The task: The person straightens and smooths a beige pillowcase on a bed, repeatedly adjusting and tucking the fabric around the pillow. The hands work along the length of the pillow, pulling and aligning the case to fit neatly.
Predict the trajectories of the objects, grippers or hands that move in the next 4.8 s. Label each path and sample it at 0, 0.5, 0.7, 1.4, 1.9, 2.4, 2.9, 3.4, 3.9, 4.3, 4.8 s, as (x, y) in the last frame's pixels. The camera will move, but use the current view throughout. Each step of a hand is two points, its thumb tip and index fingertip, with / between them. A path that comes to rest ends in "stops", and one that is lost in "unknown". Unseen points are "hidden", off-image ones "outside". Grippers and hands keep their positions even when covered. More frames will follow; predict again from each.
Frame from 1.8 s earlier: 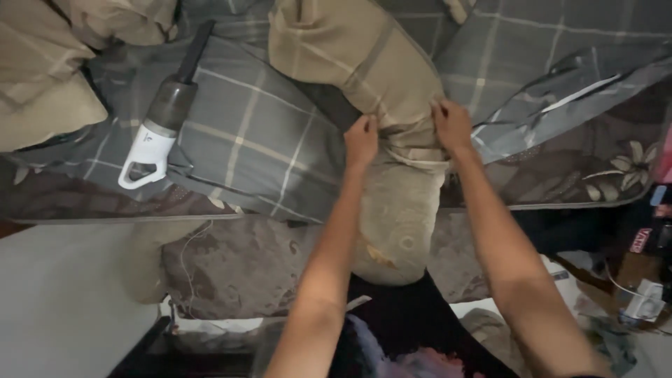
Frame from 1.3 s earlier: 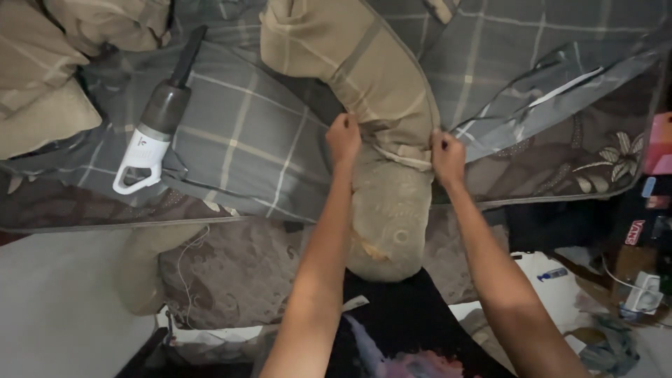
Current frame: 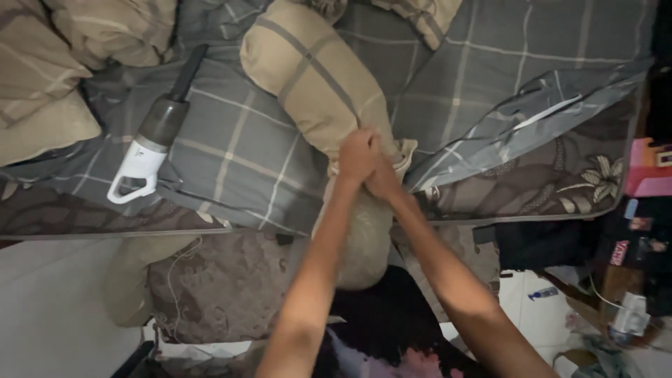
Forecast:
beige plaid pillowcase: (323, 89) (323, 87) (324, 91) (311, 74) (280, 79) (273, 89) (275, 91) (276, 79) (258, 77) (266, 77) (253, 57)
olive patterned bolster pillow: (362, 205) (362, 193) (361, 193) (346, 176) (322, 183) (320, 184) (325, 191) (334, 190) (308, 171) (312, 171) (274, 158)
left hand: (376, 136)/(375, 137) (355, 145)/(350, 148) (353, 147)/(348, 152) (347, 139)/(322, 102) (306, 163)/(309, 134) (295, 166)/(297, 152) (307, 176)/(308, 163) (330, 173)/(305, 140) (270, 144)/(270, 127) (285, 153)/(280, 145) (223, 130)/(218, 121)
right hand: (357, 164)/(359, 157) (377, 149)/(381, 144) (395, 143)/(403, 145) (350, 121)/(361, 112) (331, 158)/(325, 139) (328, 131)/(328, 124) (332, 139)/(326, 116) (329, 123)/(327, 116) (334, 119)/(324, 106) (325, 119)/(322, 104) (294, 106)/(286, 102)

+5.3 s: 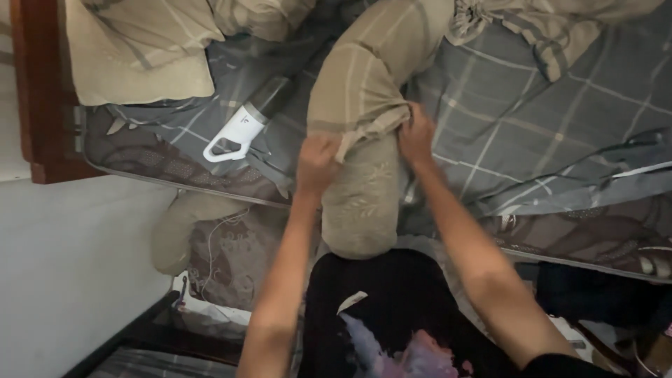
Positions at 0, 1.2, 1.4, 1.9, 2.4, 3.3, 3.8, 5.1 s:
beige plaid pillowcase: (368, 65) (393, 60) (394, 62) (403, 62) (394, 67) (395, 76) (424, 105) (409, 116)
olive patterned bolster pillow: (364, 160) (375, 171) (370, 176) (366, 170) (375, 184) (372, 181) (408, 204) (397, 213)
left hand: (334, 155)/(340, 139) (377, 129)/(383, 108) (374, 133)/(380, 121) (357, 138)/(352, 108) (386, 151)/(379, 130) (343, 151)/(347, 141) (393, 180)/(395, 175) (396, 173)/(397, 169)
right hand: (403, 114)/(404, 101) (407, 142)/(406, 128) (391, 150)/(391, 137) (390, 158)/(394, 151) (393, 155)/(410, 130) (411, 153)/(416, 155) (447, 179)/(454, 168) (405, 187)/(410, 163)

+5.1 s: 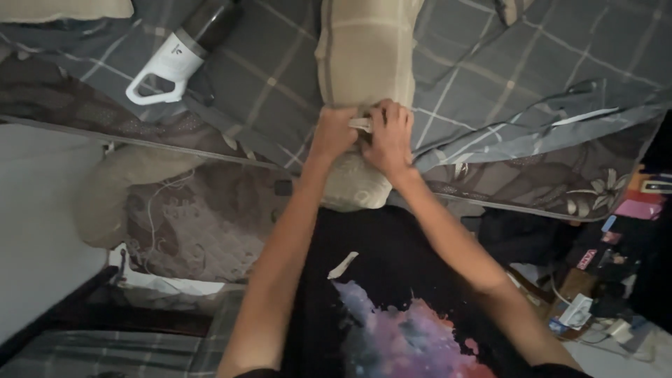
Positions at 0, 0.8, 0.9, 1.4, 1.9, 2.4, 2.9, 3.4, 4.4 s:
beige plaid pillowcase: (368, 58) (351, 51) (355, 50) (359, 56) (353, 46) (363, 52) (367, 55) (349, 38) (357, 56)
olive patterned bolster pillow: (355, 166) (346, 139) (349, 135) (361, 150) (352, 157) (357, 145) (360, 147) (343, 146) (348, 158)
left hand: (353, 123)/(354, 119) (309, 95)/(310, 78) (318, 93)/(315, 75) (344, 126)/(339, 119) (349, 103)/(348, 100) (295, 113)/(295, 104) (340, 108)/(339, 103) (324, 62)/(333, 55) (348, 142)/(348, 126)
right hand: (363, 138)/(368, 111) (403, 105)/(410, 109) (412, 106)/(417, 111) (415, 118)/(419, 119) (351, 111)/(356, 84) (386, 120)/(383, 110) (388, 116)/(391, 114) (335, 113)/(351, 82) (373, 125)/(378, 119)

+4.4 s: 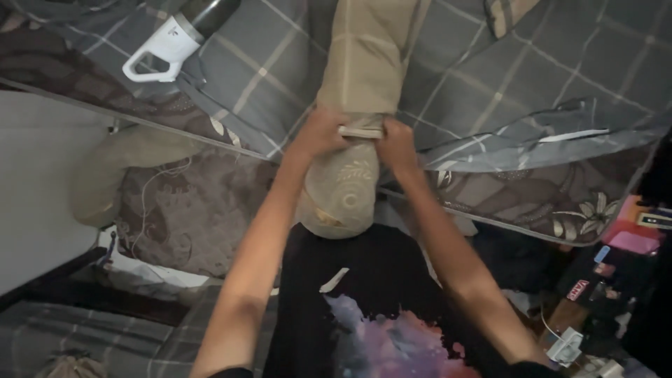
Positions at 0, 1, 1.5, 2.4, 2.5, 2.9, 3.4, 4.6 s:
beige plaid pillowcase: (368, 61) (367, 61) (384, 59) (417, 55) (421, 53) (434, 48) (415, 54) (420, 51)
olive patterned bolster pillow: (349, 160) (341, 165) (356, 168) (364, 152) (357, 154) (372, 143) (364, 142) (362, 138)
left hand: (350, 144)/(352, 127) (343, 131)/(338, 117) (359, 143)/(366, 120) (377, 106)/(379, 99) (383, 108)/(389, 101) (375, 92)/(386, 86) (351, 98)/(354, 87) (357, 84)/(366, 74)
right hand: (376, 129)/(382, 124) (349, 143)/(357, 128) (382, 146)/(387, 143) (386, 127)/(408, 107) (377, 123)/(406, 101) (406, 126)/(409, 113) (406, 135)/(412, 128) (391, 133)/(395, 127)

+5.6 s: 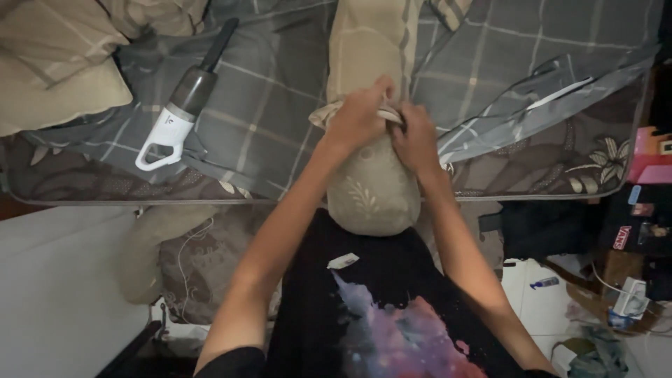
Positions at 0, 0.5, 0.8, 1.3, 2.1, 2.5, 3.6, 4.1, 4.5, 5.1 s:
beige plaid pillowcase: (373, 53) (365, 56) (365, 57) (381, 53) (376, 61) (379, 63) (367, 62) (360, 62) (383, 50) (382, 59)
olive patterned bolster pillow: (373, 158) (360, 148) (362, 147) (377, 156) (374, 150) (376, 154) (353, 159) (346, 165) (388, 142) (374, 177)
left hand: (389, 112)/(388, 95) (326, 109)/(326, 100) (328, 110)/(328, 97) (374, 103)/(382, 95) (361, 122)/(360, 108) (348, 127)/(349, 118) (353, 126)/(347, 110) (364, 142)/(353, 119) (379, 107)/(373, 89) (396, 160)/(380, 127)
right hand: (393, 124)/(397, 108) (384, 125)/(386, 125) (391, 124)/(394, 126) (383, 129)/(417, 103) (424, 128)/(426, 136) (426, 136)/(426, 143) (389, 125)/(391, 122) (374, 114)/(368, 107) (400, 93)/(396, 83) (391, 128)/(396, 123)

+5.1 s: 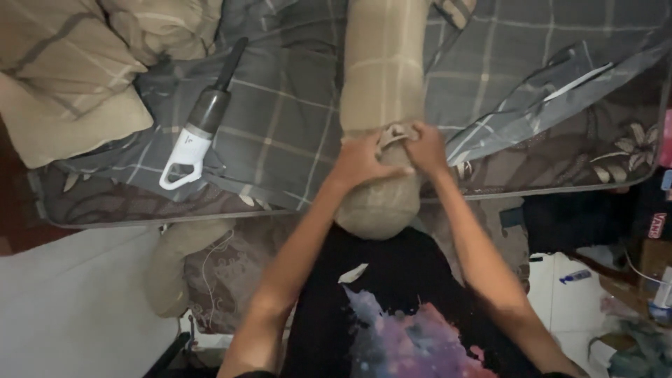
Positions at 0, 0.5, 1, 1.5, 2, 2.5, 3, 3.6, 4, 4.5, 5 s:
beige plaid pillowcase: (384, 65) (379, 65) (375, 73) (372, 75) (373, 74) (372, 74) (375, 75) (386, 71) (371, 66) (374, 59) (373, 60)
olive patterned bolster pillow: (382, 184) (378, 181) (364, 168) (365, 168) (370, 166) (374, 164) (368, 174) (381, 186) (380, 184) (373, 172) (369, 168)
left hand: (403, 167)/(386, 135) (390, 164)/(379, 128) (341, 141)/(346, 132) (352, 137)/(351, 133) (361, 132)/(361, 126) (364, 136)/(368, 131) (352, 154)/(341, 145) (382, 162)/(379, 159) (377, 164)/(376, 161) (361, 152)/(353, 139) (344, 137)/(346, 132)
right hand: (398, 133)/(403, 128) (403, 141)/(400, 127) (380, 146)/(388, 124) (383, 144)/(380, 132) (391, 136)/(389, 134) (416, 121)/(411, 128) (377, 157)/(383, 138) (409, 158)/(410, 155) (411, 157)/(417, 153) (412, 152)/(420, 156) (379, 166)/(408, 125)

